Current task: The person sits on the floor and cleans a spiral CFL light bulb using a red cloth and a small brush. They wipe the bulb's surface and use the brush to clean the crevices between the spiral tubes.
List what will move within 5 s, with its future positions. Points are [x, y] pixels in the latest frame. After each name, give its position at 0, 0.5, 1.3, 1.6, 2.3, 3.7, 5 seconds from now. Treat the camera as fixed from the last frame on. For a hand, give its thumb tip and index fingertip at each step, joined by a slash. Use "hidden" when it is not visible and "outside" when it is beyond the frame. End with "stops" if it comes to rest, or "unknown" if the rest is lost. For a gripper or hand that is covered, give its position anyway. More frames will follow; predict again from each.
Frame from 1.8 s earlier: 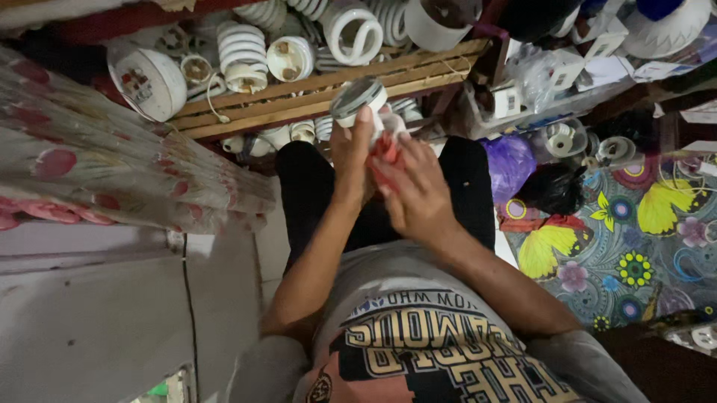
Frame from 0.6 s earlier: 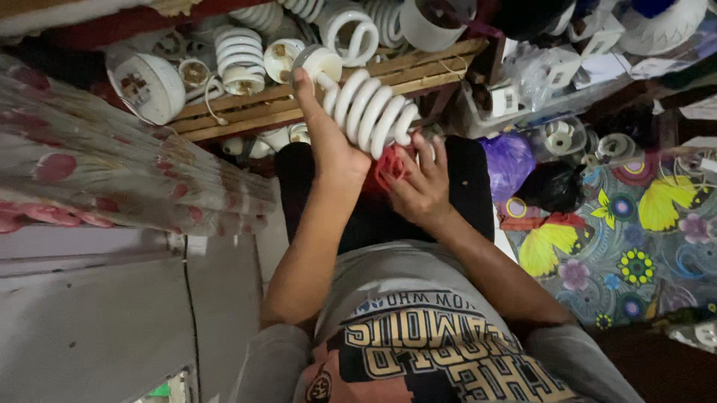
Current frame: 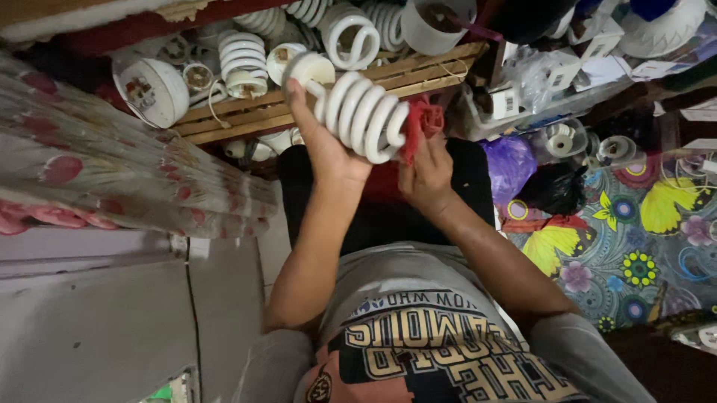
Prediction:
white spiral bulb with grey-rimmed base: [353, 110] [379, 124] [398, 159] [395, 163] [399, 163] [381, 155] [348, 149]
red cloth: [421, 123] [414, 134] [425, 123] [417, 130] [413, 130] [411, 133] [380, 129]
left hand: [286, 73]/[332, 75] [374, 97]/[358, 85] [393, 147]/[373, 111] [386, 104]/[364, 112] [396, 129]/[390, 122] [386, 133]/[363, 120] [314, 119]/[333, 122]
right hand: [402, 139]/[404, 126] [408, 160]/[409, 130] [430, 123]/[415, 136] [423, 137]/[408, 130] [426, 138]/[412, 129] [414, 156]/[398, 141] [378, 155]/[373, 128]

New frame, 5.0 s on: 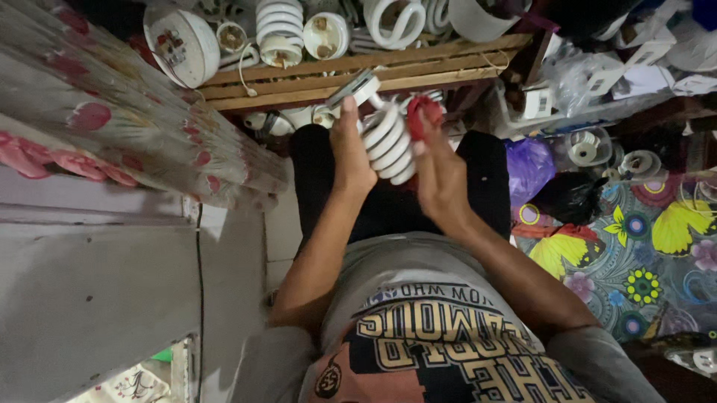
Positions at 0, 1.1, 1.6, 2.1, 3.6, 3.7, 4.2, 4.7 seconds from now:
white spiral bulb with grey-rimmed base: [381, 132] [377, 129] [369, 114] [352, 90] [356, 27] [357, 28] [352, 19] [349, 17]
red cloth: [423, 114] [418, 135] [423, 141] [398, 119] [380, 89] [380, 87] [372, 75] [369, 74]
left hand: [351, 97]/[368, 102] [339, 84]/[371, 97] [328, 64]/[358, 77] [313, 48]/[336, 57] [321, 32]/[320, 27] [322, 27]/[321, 23] [306, 22]/[302, 11] [297, 6]/outside
right hand: [418, 141]/[416, 112] [422, 139]/[420, 117] [405, 139]/[419, 132] [380, 120]/[390, 102] [376, 52]/[374, 60] [375, 49]/[373, 57] [370, 39]/[370, 40] [368, 34]/[365, 38]

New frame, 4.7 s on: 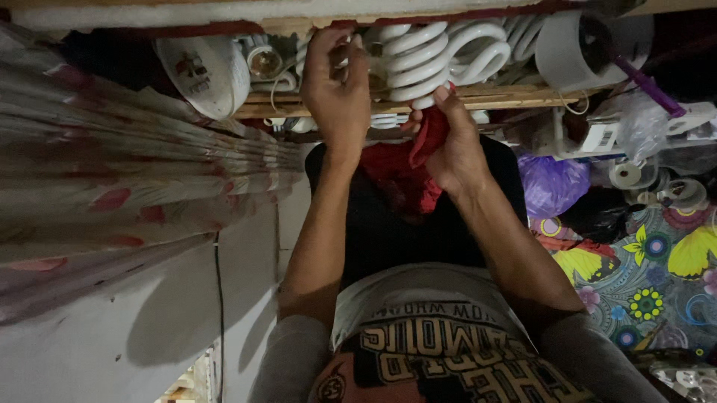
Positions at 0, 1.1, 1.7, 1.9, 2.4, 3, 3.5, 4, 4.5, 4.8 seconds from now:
white spiral bulb with grey-rimmed base: [416, 62] [420, 61] [423, 57] [424, 55] [421, 54] [417, 53] [386, 43] [378, 39] [373, 33] [385, 39]
white spiral bulb with cream base: hidden hidden hidden hidden [344, 40] [341, 65] [333, 94] [327, 91] [329, 94] [335, 94]
red cloth: [430, 134] [431, 139] [434, 129] [434, 127] [434, 122] [431, 119] [401, 99] [394, 85] [417, 44] [419, 45]
left hand: [353, 49]/[351, 37] [358, 27]/[341, 18] [359, 32]/[352, 23] [360, 27]/[354, 32] [367, 49]/[355, 43] [358, 93]/[357, 96] [349, 127]/[344, 130] [345, 124]/[337, 130] [345, 134]/[335, 132] [350, 135]/[341, 134]
right hand: [439, 91]/[430, 86] [442, 88]/[432, 91] [443, 81]/[439, 82] [443, 77]/[442, 81] [443, 74]/[442, 80] [435, 70]/[431, 78] [400, 43]/[399, 60] [389, 34]/[387, 45] [390, 33]/[406, 27] [391, 39]/[407, 44]

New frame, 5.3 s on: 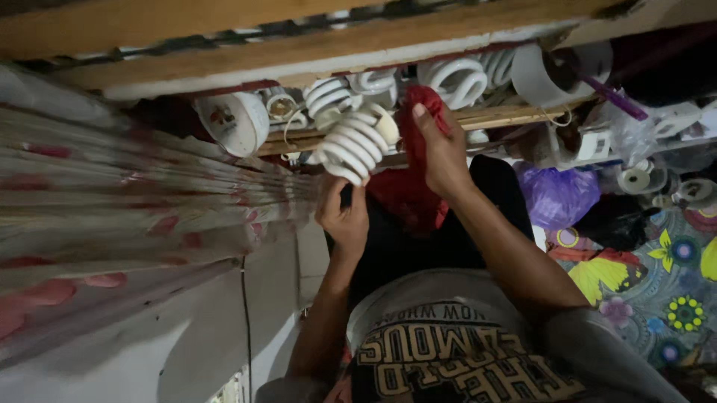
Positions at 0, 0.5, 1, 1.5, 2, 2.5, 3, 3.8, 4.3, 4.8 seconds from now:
white spiral bulb with cream base: [356, 143] [456, 161] [504, 160] [495, 155] [493, 148] [503, 154] [513, 158] [509, 150] [513, 138] [540, 139]
red cloth: [421, 123] [611, 171] outside [705, 191] outside [568, 225] [657, 222] stops
left hand: [360, 172]/[353, 173] [438, 189]/[430, 179] [491, 172]/[456, 156] [494, 158]/[466, 136] [492, 149]/[468, 129] [498, 144]/[486, 133] [511, 143]/[501, 139] [486, 136]/[503, 129] [493, 125]/[510, 120] [514, 126]/[525, 125]
right hand: [418, 104]/[420, 95] [487, 163]/[500, 144] [533, 175]/[548, 159] [567, 182]/[556, 173] [563, 176]/[559, 177] [560, 217]/[566, 209] [556, 183]/[555, 175] [614, 109]/[617, 82] [617, 102]/[620, 81] [597, 110]/[580, 95]

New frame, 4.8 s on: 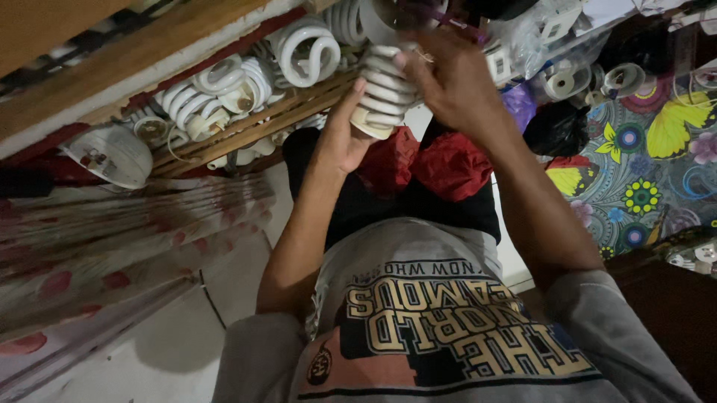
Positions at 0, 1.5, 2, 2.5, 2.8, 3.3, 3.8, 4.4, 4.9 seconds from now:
white spiral bulb with cream base: [384, 92] [375, 106] [377, 98] [380, 92] [377, 92] [385, 99] [395, 136] [396, 142] [388, 139]
purple toothbrush: [450, 21] hidden hidden hidden hidden hidden [417, 117] [416, 134] [408, 150]
left hand: [362, 84]/[381, 77] [339, 95]/[364, 77] [344, 83]/[369, 68] [346, 73]/[369, 63] [346, 68]/[368, 58] [356, 76]/[373, 67] [368, 106]/[376, 106] [373, 109]/[380, 115] [363, 110]/[377, 115]

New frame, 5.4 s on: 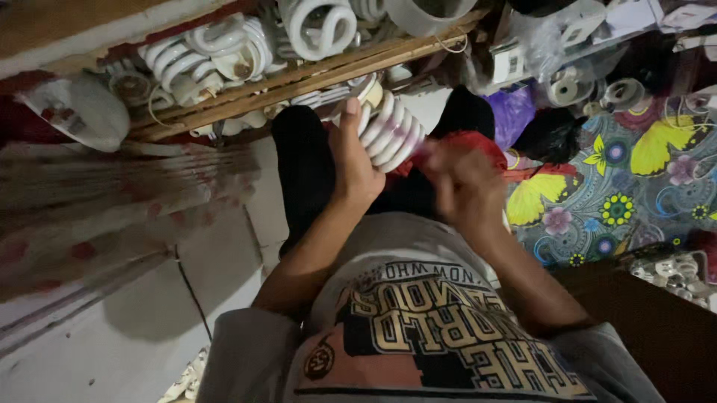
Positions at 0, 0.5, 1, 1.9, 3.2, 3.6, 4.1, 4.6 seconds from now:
white spiral bulb with cream base: [388, 128] [374, 111] [369, 117] [374, 120] [385, 129] [383, 126] [381, 123] [383, 117]
purple toothbrush: [412, 143] [402, 127] [389, 165] [409, 112] [408, 120] [412, 104] [404, 134] [404, 129]
left hand: [347, 94]/[365, 96] [330, 93]/[343, 87] [328, 97]/[354, 91] [334, 98]/[361, 88] [355, 91]/[361, 110] [348, 87]/[369, 108] [356, 79]/[360, 106] [354, 82]/[351, 96]
right hand: [425, 165]/[426, 172] [434, 151]/[429, 137] [434, 173]/[422, 166] [433, 156]/[431, 155] [425, 139]/[418, 129] [430, 131]/[430, 129] [437, 150]/[433, 153] [430, 149]/[427, 154]

